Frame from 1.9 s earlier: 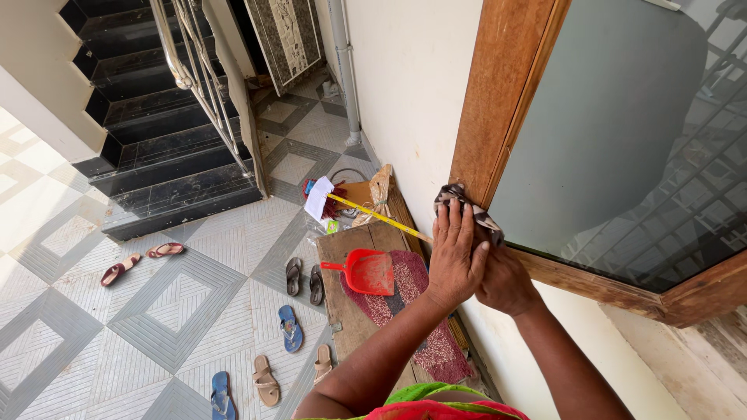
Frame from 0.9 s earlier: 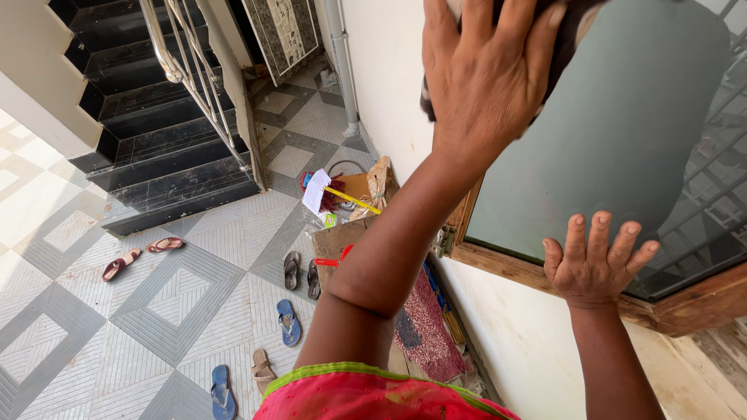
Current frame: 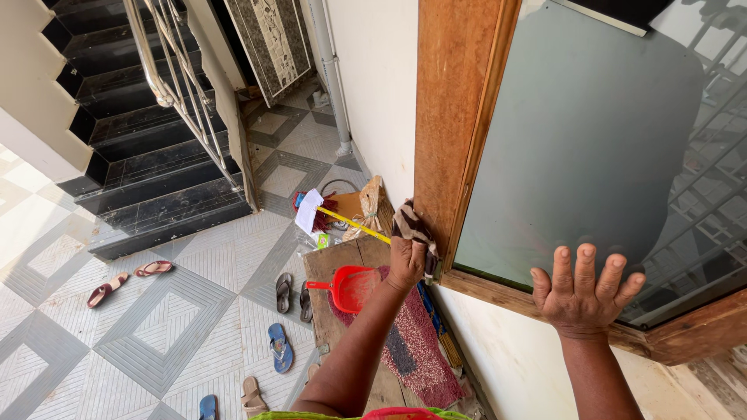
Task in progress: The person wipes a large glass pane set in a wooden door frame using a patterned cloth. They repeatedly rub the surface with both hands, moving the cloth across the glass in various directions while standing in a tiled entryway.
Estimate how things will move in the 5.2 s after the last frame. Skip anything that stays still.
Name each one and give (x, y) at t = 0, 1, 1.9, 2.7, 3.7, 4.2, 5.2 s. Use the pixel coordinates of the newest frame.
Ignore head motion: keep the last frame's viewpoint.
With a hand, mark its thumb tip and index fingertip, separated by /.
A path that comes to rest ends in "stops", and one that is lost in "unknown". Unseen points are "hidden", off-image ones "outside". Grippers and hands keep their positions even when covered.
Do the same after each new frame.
brown and beige patterned cloth: (416, 233) (415, 242) (376, 243) (435, 306) (483, 238) (468, 159) (496, 13)
wood-framed glass panel: (580, 157) (585, 153) (587, 158) (591, 152) (599, 153) (611, 150) (605, 164)
left hand: (421, 233)/(427, 232) (415, 252)/(419, 228) (386, 258)/(390, 258) (434, 314)/(439, 299) (504, 252)/(495, 228) (494, 176)/(460, 139) (525, 35)/outside

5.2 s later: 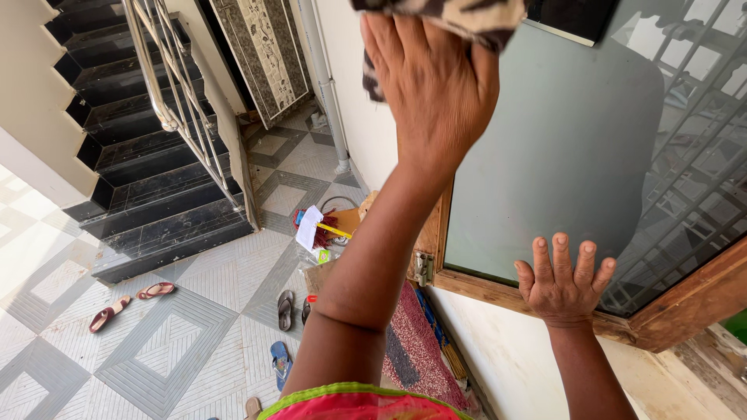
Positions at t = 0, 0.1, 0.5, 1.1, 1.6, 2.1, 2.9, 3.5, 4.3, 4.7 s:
brown and beige patterned cloth: (449, 18) (448, 56) (436, 187) (440, 215) (523, 2) (516, 195) (480, 269) (607, 57) (560, 222) (547, 258)
wood-framed glass panel: (566, 152) (569, 146) (571, 134) (581, 139) (573, 149) (569, 132) (575, 139) (593, 149) (575, 141) (577, 144)
left hand: (476, 35)/outside (480, 91)/(439, 48) (469, 197)/(441, 159) (474, 223)/(446, 187) (568, 43)/outside (554, 224)/(538, 175) (501, 291)/(499, 260) (642, 106)/(624, 67) (587, 255)/(586, 211) (565, 291)/(563, 251)
right hand: (519, 264)/(541, 233) (519, 264)/(540, 235) (516, 265)/(537, 236) (520, 264)/(541, 235) (520, 268)/(541, 238) (517, 271)/(536, 241) (531, 271)/(542, 242) (539, 270)/(545, 245) (542, 295)/(561, 283) (527, 311)/(550, 293)

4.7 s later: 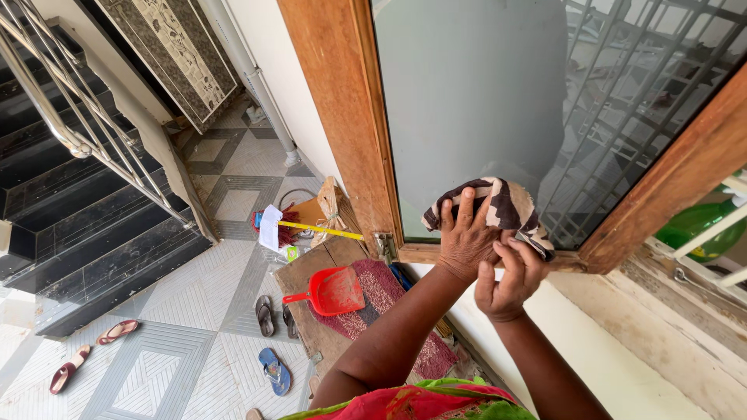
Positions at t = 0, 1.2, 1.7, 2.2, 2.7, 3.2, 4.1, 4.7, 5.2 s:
brown and beige patterned cloth: (496, 210) hidden (626, 157) (556, 231) (602, 84) outside (500, 214) (483, 246) (463, 64)
wood-framed glass panel: (502, 99) (499, 101) (522, 83) (512, 84) (525, 93) (509, 89) (526, 81) (524, 88) (518, 98)
left hand: (516, 236)/(508, 200) (468, 233)/(471, 210) (466, 235)/(470, 214) (468, 235)/(470, 212) (469, 235)/(473, 212) (469, 236)/(471, 215) (475, 272)/(485, 251) (506, 273)/(481, 245) (511, 98)/(460, 54)

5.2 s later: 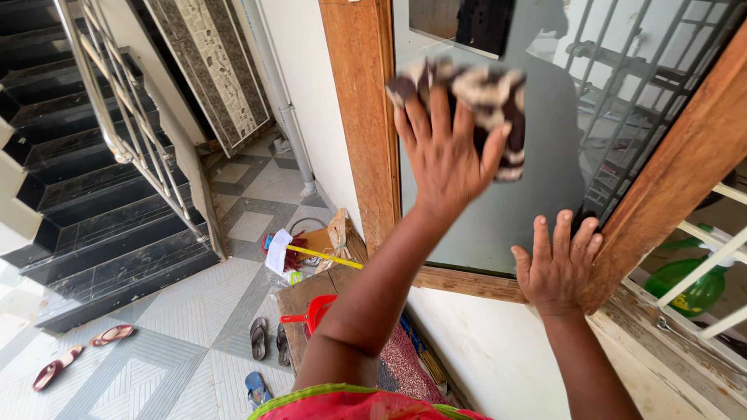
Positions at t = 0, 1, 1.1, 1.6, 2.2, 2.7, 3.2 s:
brown and beige patterned cloth: (467, 99) (439, 240) (438, 249) (435, 254) (440, 244) (466, 106) (478, 185)
left hand: (504, 130)/(465, 91) (469, 253)/(439, 225) (467, 262)/(439, 234) (463, 269)/(438, 242) (468, 260)/(444, 228) (498, 144)/(463, 106) (494, 210)/(474, 186)
right hand: (515, 252)/(541, 220) (518, 261)/(543, 232) (519, 261)/(543, 232) (518, 259)/(544, 231) (513, 258)/(540, 229) (516, 258)/(544, 232) (518, 265)/(547, 240)

